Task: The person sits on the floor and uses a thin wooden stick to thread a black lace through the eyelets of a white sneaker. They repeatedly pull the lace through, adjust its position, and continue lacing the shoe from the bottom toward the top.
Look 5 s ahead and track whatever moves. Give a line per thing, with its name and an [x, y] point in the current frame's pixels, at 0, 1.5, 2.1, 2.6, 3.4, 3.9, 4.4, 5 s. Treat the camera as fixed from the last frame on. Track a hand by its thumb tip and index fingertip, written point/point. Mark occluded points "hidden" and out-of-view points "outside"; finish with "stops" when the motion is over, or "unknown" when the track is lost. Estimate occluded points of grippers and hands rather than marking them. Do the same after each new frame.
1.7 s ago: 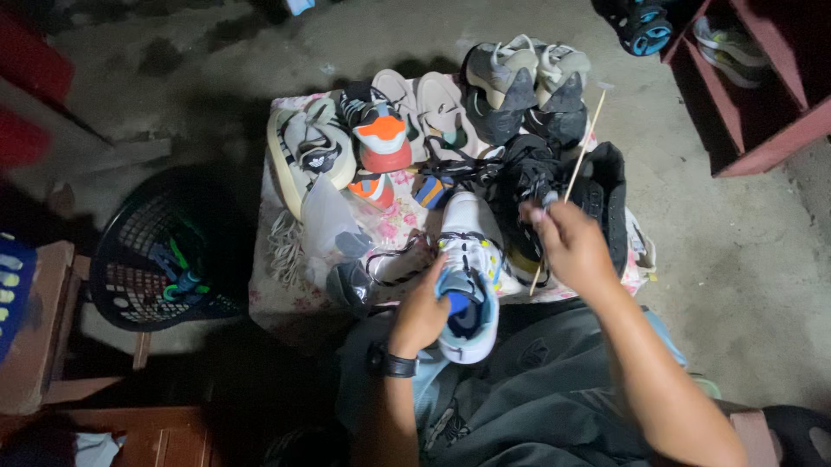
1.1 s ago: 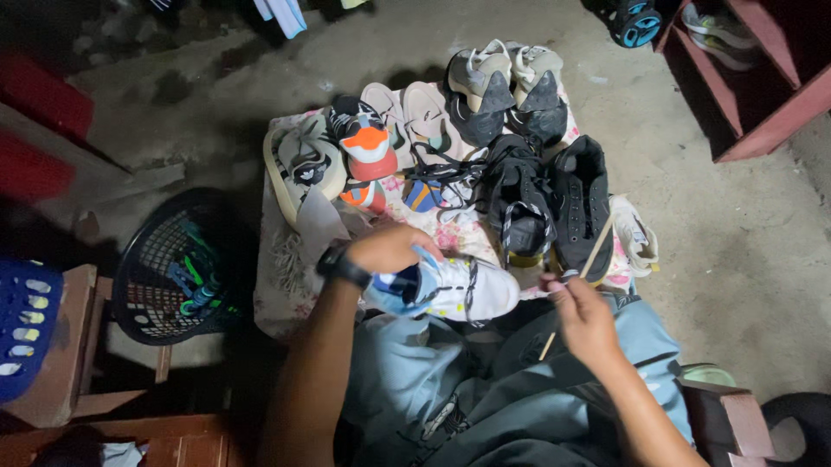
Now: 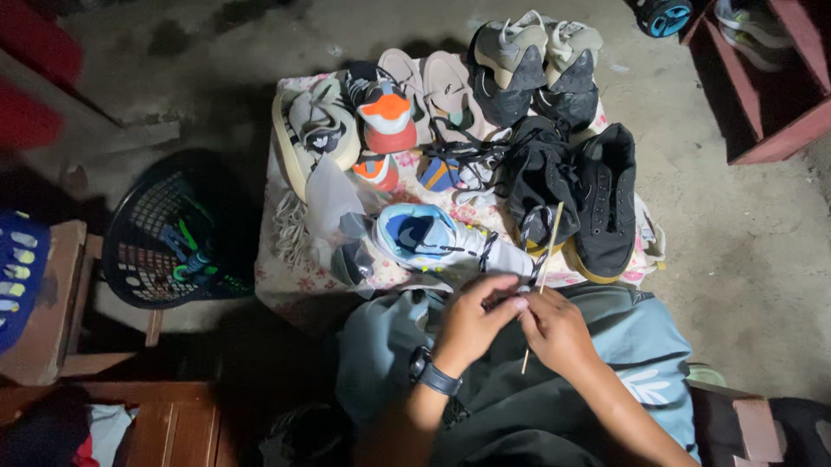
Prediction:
thin wooden stick: [543, 283] [529, 276] [527, 292] [521, 297] [522, 284] [517, 283] [519, 297] [522, 290]
black lace with white flecks: [500, 262] [488, 263] [482, 261] [485, 252] [482, 252] [482, 251] [480, 247] [484, 243]
left hand: [519, 303]/[512, 283] [491, 287]/[496, 270] [530, 307]/[530, 299] [499, 284]/[498, 268] [495, 287]/[498, 275] [492, 285]/[491, 277] [451, 255]/[456, 231] [474, 274]/[469, 261]
right hand: [520, 308]/[520, 300] [526, 322]/[509, 311] [528, 308]/[526, 289] [511, 304]/[511, 286] [506, 287]/[506, 286] [504, 293]/[503, 286] [477, 284]/[477, 273] [487, 270]/[489, 260]

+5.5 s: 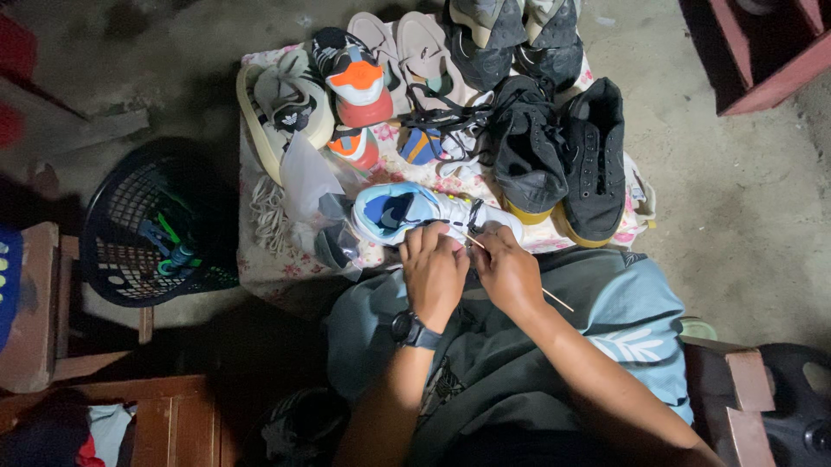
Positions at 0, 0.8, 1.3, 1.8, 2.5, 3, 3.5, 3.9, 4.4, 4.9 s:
thin wooden stick: [514, 270] [503, 273] [501, 271] [502, 274] [501, 265] [482, 242] [485, 239] [539, 270] stops
right hand: [477, 249]/[478, 239] [464, 249]/[467, 238] [464, 245]/[465, 237] [462, 249]/[464, 240] [468, 253]/[467, 243] [470, 253]/[471, 251] [474, 253]/[470, 247] [489, 259]/[490, 253] [482, 263]/[480, 244] [474, 259]/[466, 254]

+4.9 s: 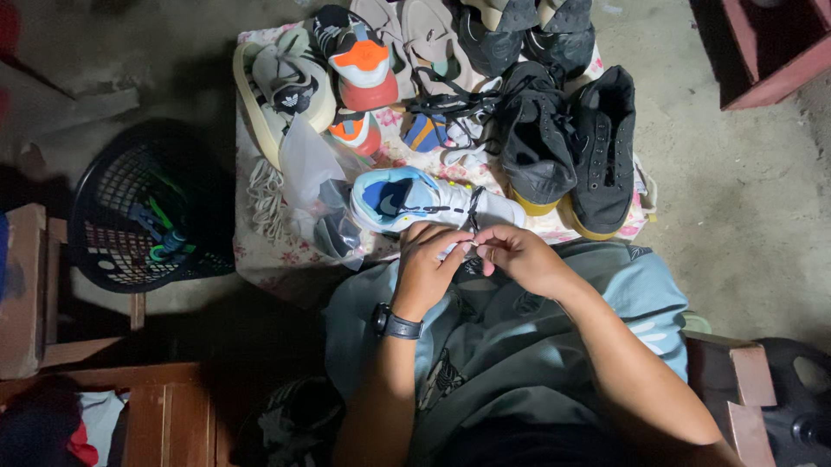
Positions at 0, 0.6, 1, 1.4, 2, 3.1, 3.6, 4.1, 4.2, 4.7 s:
thin wooden stick: [544, 268] [539, 267] [543, 270] [547, 277] [548, 275] [553, 256] [548, 246] [547, 245] [548, 244] [545, 236]
left hand: [466, 247]/[470, 236] [462, 244]/[464, 236] [454, 241]/[454, 229] [462, 241]/[457, 234] [459, 241]/[455, 235] [457, 241]/[454, 234] [454, 238]/[450, 233] [452, 237]/[448, 231] stops
right hand: [480, 251]/[472, 246] [475, 246]/[473, 241] [482, 243]/[481, 237] [475, 238]/[480, 236] [473, 239]/[476, 239] [474, 239]/[473, 234] [473, 240]/[468, 230] [467, 232]/[464, 227] stops

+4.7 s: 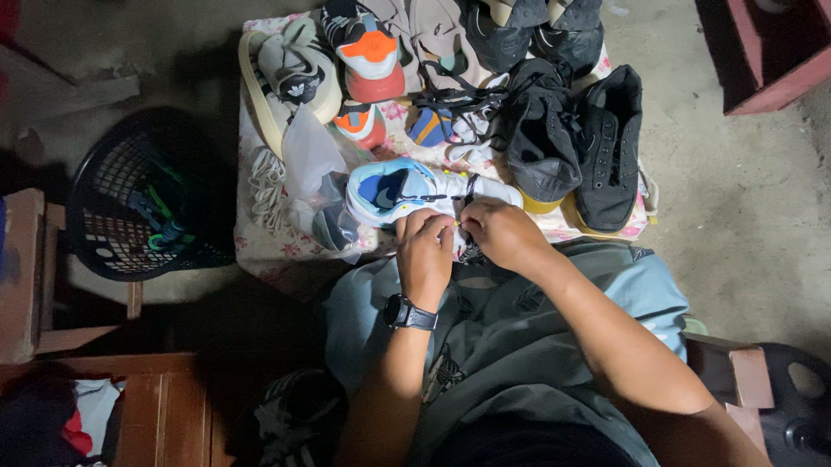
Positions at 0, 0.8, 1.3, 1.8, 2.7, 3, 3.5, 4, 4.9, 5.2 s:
white sneaker with blue lining: [431, 195] [431, 195] [431, 192] [431, 191] [431, 192] [432, 191] [432, 193] [432, 192] [437, 209] [439, 213]
thin wooden stick: [548, 232] [547, 231] [547, 225] [551, 227] [553, 232] [554, 231] [554, 228] [561, 238] [568, 245] [572, 245]
black lace with white flecks: [466, 208] [468, 209] [466, 212] [467, 212] [469, 215] [469, 215] [468, 217] [467, 221] [389, 234] [394, 235]
left hand: [450, 229]/[450, 222] [451, 228]/[450, 221] [453, 227]/[449, 219] [452, 228]/[450, 220] [450, 230]/[452, 221] [451, 231]/[452, 221] [453, 229]/[455, 221] [450, 232]/[446, 226] [117, 260]/[117, 236] [181, 218]/[176, 209]
right hand: [466, 224]/[466, 219] [471, 225]/[470, 222] [471, 227]/[465, 220] [474, 230]/[473, 223] [474, 231]/[471, 224] [478, 230]/[475, 222] [478, 233]/[478, 224] [501, 237]/[497, 223] [502, 224]/[500, 215] [502, 223]/[501, 214]

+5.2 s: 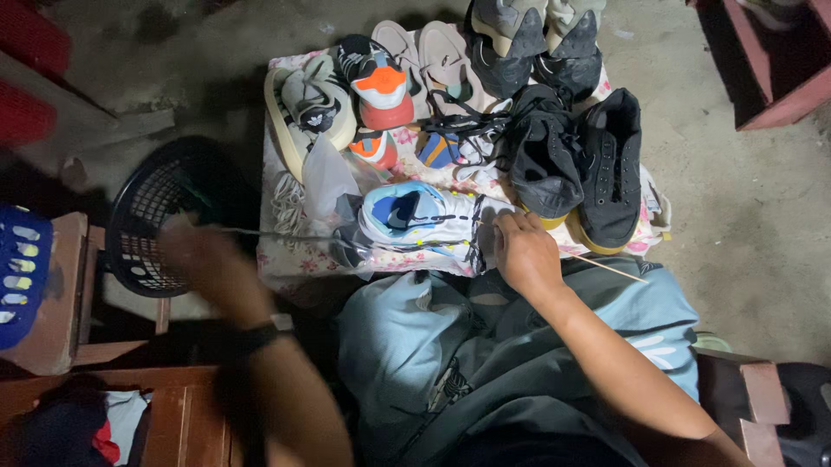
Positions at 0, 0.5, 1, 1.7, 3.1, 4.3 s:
white sneaker with blue lining: [439, 223] [439, 216] [437, 216] [435, 227] [440, 254] [432, 278]
thin wooden stick: [566, 252] [568, 249] [567, 249] [553, 253] [506, 274] [490, 234]
black lace with white flecks: [396, 244] [467, 227] [419, 238] [452, 232] [461, 262] [463, 283]
left hand: [204, 229]/[200, 221] [454, 245]/[452, 240] [359, 250]/[354, 244] [437, 233]/[411, 204] [426, 238]/[415, 230] [415, 244]/[403, 248]
right hand: [498, 231]/[498, 223] [496, 231]/[497, 222] [496, 230]/[497, 223] [499, 232]/[504, 215] [481, 233]/[477, 218] [473, 243]/[471, 248]

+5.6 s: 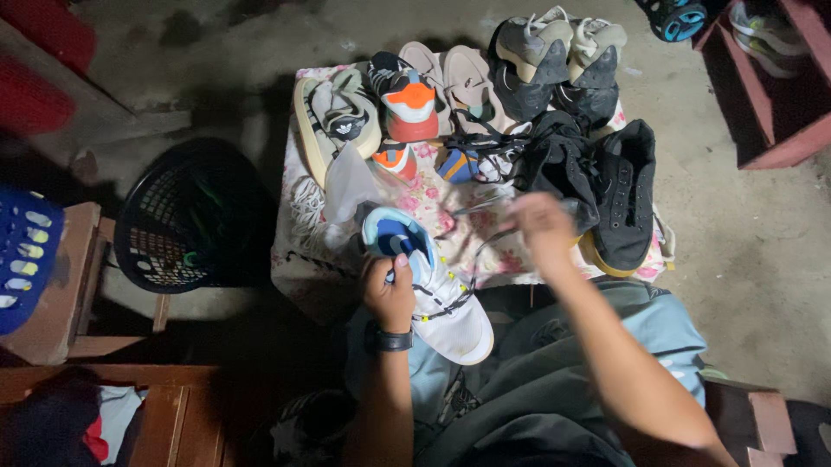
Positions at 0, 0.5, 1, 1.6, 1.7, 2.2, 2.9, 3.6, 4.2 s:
white sneaker with blue lining: [431, 288] [461, 256] [452, 246] [457, 236] stops
thin wooden stick: [532, 266] [730, 269] [704, 282] [517, 289] [519, 292] [538, 284] [575, 268] [559, 281] [552, 283]
black lace with white flecks: [470, 279] [596, 261] [564, 258] [489, 260] [494, 260] [508, 272] [480, 257] [466, 264] [466, 261]
left hand: [404, 254]/[401, 265] [469, 215]/[456, 223] [451, 206]/[438, 212] [518, 255]/[533, 273] [504, 241]/[519, 255] [478, 231]/[494, 251] [537, 274]/[539, 266] [531, 276]/[531, 271] [530, 268]/[534, 259]
right hand: [517, 212]/[510, 213] outside [761, 226]/[737, 223] [510, 295]/[508, 301] [511, 298]/[506, 305] [530, 285]/[523, 277] [547, 270]/[547, 272] [537, 283]/[536, 283] [541, 277]/[540, 266]

